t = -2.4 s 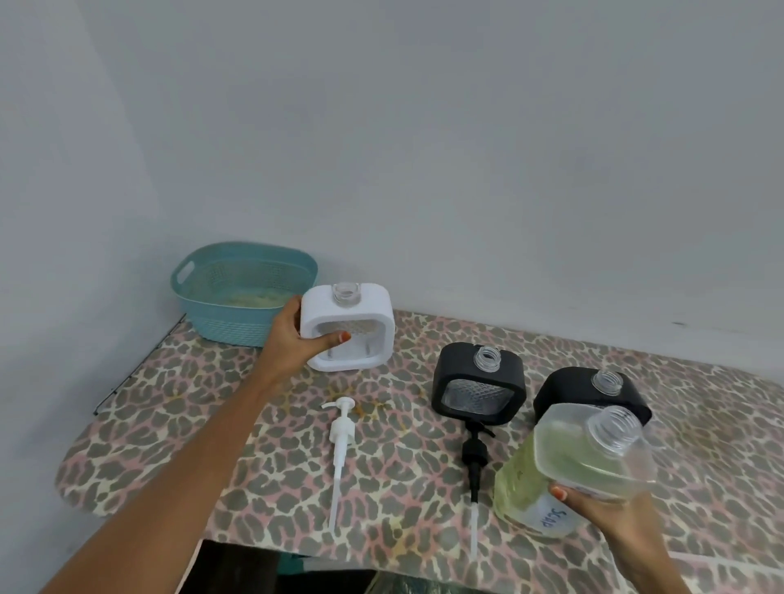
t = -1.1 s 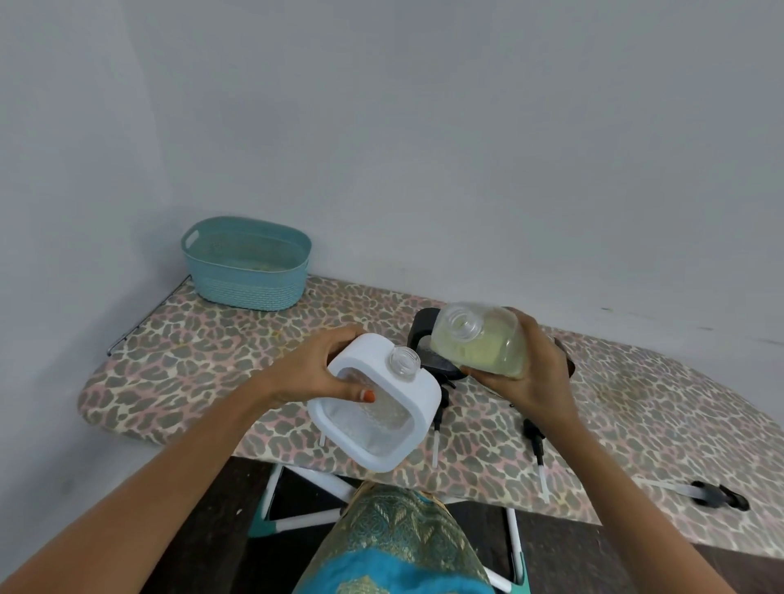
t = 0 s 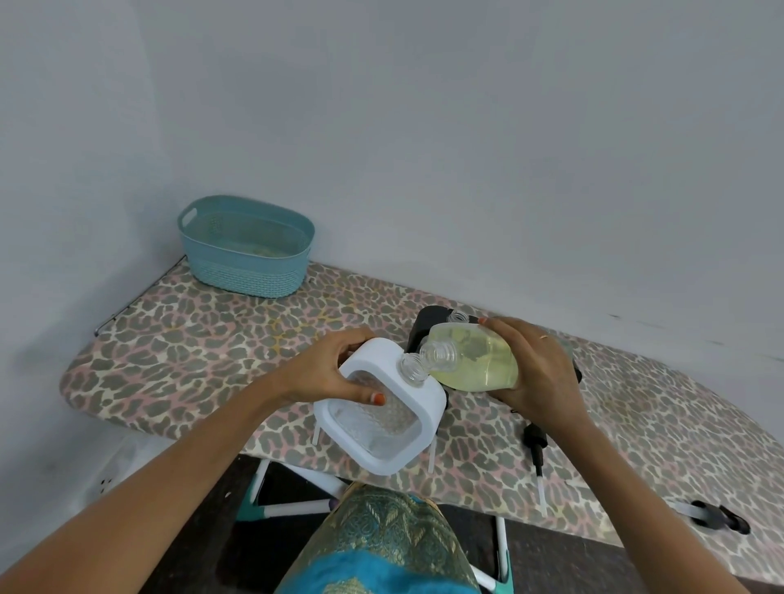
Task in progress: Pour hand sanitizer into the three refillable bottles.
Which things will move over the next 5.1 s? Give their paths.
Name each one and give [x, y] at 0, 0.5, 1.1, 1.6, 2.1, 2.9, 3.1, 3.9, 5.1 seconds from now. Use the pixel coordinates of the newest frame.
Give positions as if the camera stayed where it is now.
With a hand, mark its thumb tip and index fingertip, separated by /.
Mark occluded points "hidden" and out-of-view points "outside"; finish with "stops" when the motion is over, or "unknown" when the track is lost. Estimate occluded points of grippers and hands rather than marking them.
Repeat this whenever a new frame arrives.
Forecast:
large clear refill bottle labelled soap: [492, 356] [497, 354] [501, 353] [504, 349] [508, 347] [512, 342] [515, 340] [517, 337] [521, 334]
right hand: [466, 371]/[482, 318] [469, 366]/[479, 316] [473, 364]/[483, 314] [480, 374]/[488, 312] [481, 366]/[490, 309] [490, 355]/[495, 304] [498, 358]/[498, 303] [498, 352]/[499, 300] [498, 353]/[502, 295]

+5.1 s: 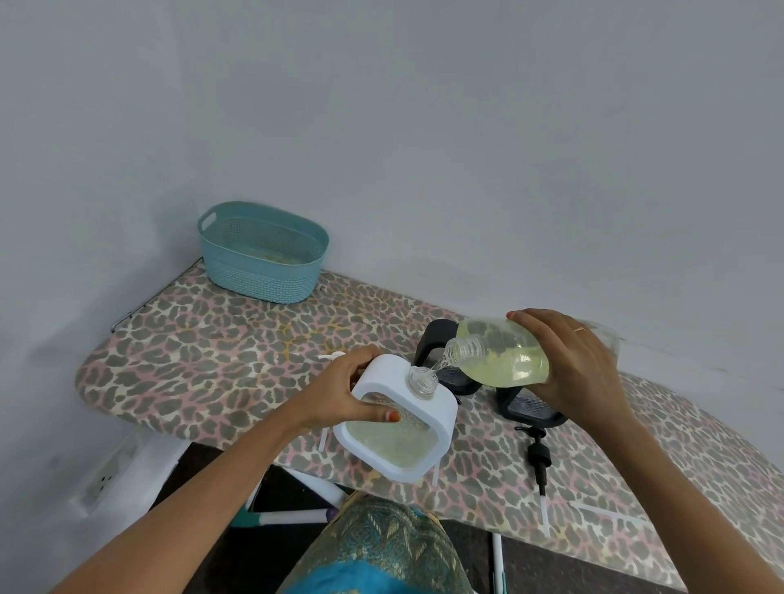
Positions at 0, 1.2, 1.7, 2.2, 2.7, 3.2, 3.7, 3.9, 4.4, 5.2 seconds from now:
white square dispenser bottle: [396, 418] [398, 420] [398, 420] [399, 421] [399, 424] [400, 425] [403, 427] [406, 429] [411, 430] [398, 382]
large clear refill bottle labelled soap: [532, 352] [535, 350] [539, 350] [540, 350] [544, 349] [547, 350] [548, 353] [546, 355] [532, 370] [522, 397]
left hand: [402, 411]/[400, 367] [404, 415]/[400, 368] [405, 415]/[402, 368] [406, 416]/[404, 366] [405, 419]/[403, 367] [406, 420]/[404, 368] [409, 420]/[407, 367] [414, 422]/[411, 371] [419, 422]/[416, 373] [403, 378]/[393, 335]
right hand: [507, 370]/[514, 313] [511, 367]/[516, 311] [515, 366]/[521, 309] [517, 366]/[521, 309] [519, 366]/[523, 309] [524, 367]/[527, 309] [527, 371]/[528, 313] [523, 372]/[526, 314] [505, 396]/[513, 332] [490, 406]/[536, 365]

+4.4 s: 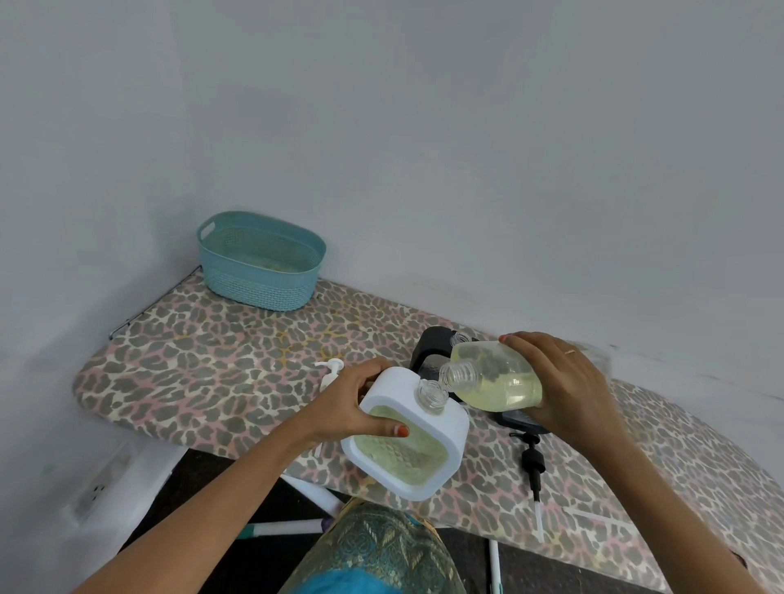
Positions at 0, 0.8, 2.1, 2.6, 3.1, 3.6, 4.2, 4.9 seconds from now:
white square dispenser bottle: [405, 434] [392, 387] hidden [359, 327] stops
large clear refill bottle labelled soap: [523, 375] [514, 402] hidden [527, 435] [525, 438] [528, 437] [531, 434] [530, 430]
black square dispenser bottle: [437, 352] [437, 352] [437, 352] [437, 352] [437, 352] [452, 363] [457, 335] [428, 375]
left hand: [413, 425]/[411, 378] [397, 383]/[388, 341] unknown
right hand: [497, 401]/[504, 337] [483, 410]/[528, 370] unknown

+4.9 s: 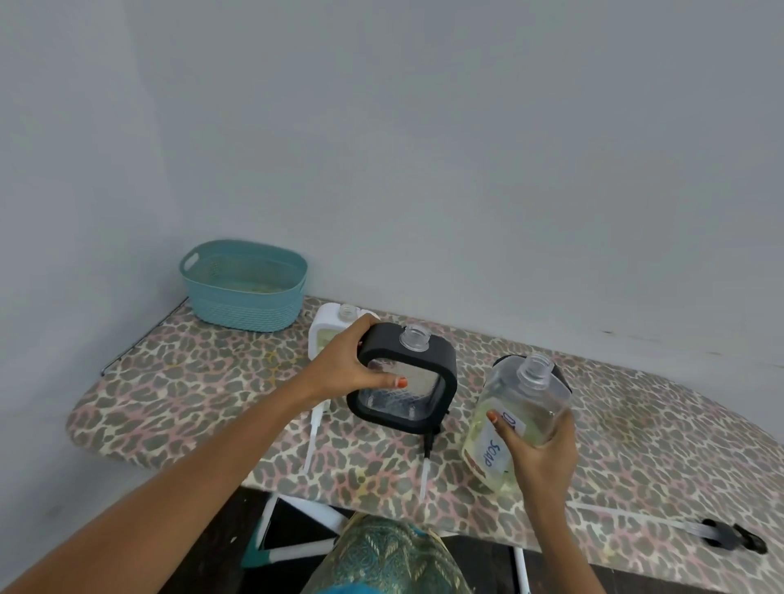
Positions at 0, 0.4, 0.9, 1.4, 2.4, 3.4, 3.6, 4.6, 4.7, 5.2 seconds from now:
large clear refill bottle labelled soap: [516, 424] [504, 397] [488, 405] [504, 401] [519, 393] [525, 386] [526, 387] [533, 382] [534, 382] [540, 380]
black square dispenser bottle: [403, 378] [387, 427] [381, 448] [389, 452] [394, 453] stops
left hand: [404, 379]/[394, 335] [398, 425]/[391, 376] [393, 442]/[391, 400] [399, 445]/[396, 404] [404, 445]/[399, 404] stops
right hand: [487, 415]/[530, 395] [471, 423]/[516, 362] [470, 425]/[487, 367] [476, 421]/[488, 365] [498, 422]/[495, 358] [499, 419]/[501, 350] [500, 417]/[502, 350] [501, 417]/[507, 345] [501, 414]/[508, 345] [511, 414]/[512, 345]

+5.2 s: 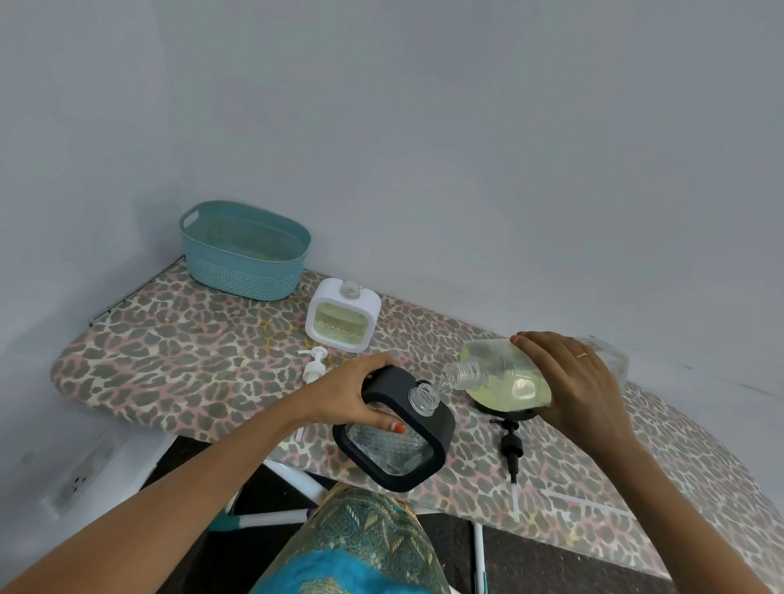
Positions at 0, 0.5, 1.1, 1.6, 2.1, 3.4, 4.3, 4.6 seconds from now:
right hand: [505, 403]/[516, 337] [508, 398]/[518, 336] [512, 396]/[521, 335] [508, 390]/[521, 333] [515, 394]/[522, 334] [525, 384]/[528, 331] [521, 388]/[523, 333] [514, 374]/[522, 331]

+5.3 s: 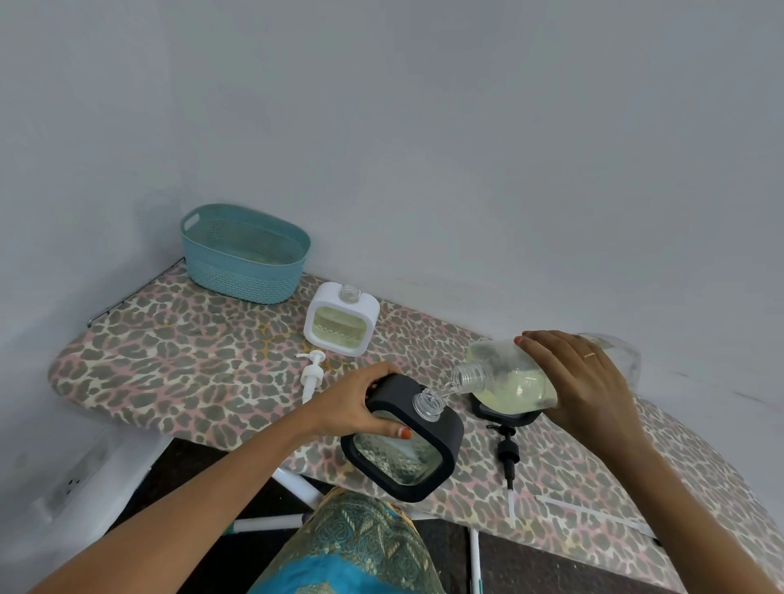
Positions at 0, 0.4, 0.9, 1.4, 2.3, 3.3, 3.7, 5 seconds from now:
large clear refill bottle labelled soap: [548, 374] [537, 383] [519, 394] [518, 386] [509, 432] stops
black square dispenser bottle: [403, 437] [404, 440] [405, 438] [409, 387] [439, 337] [429, 355] stops
black square dispenser bottle: [505, 415] [505, 415] [505, 415] [505, 415] [505, 415] [505, 415] [505, 415] [542, 370]
left hand: [417, 427]/[410, 387] [417, 434]/[410, 390] [417, 430]/[410, 389] [423, 383]/[412, 345] [439, 337]/[428, 308] [428, 360]/[420, 325] [439, 356]/[424, 305] [517, 381]/[508, 360]
right hand: [509, 390]/[521, 337] [509, 410]/[512, 348] [496, 421]/[506, 356] [494, 390]/[532, 352] [486, 430]/[527, 409] [478, 432]/[526, 410] [478, 430]/[528, 404] [480, 429]/[537, 408]

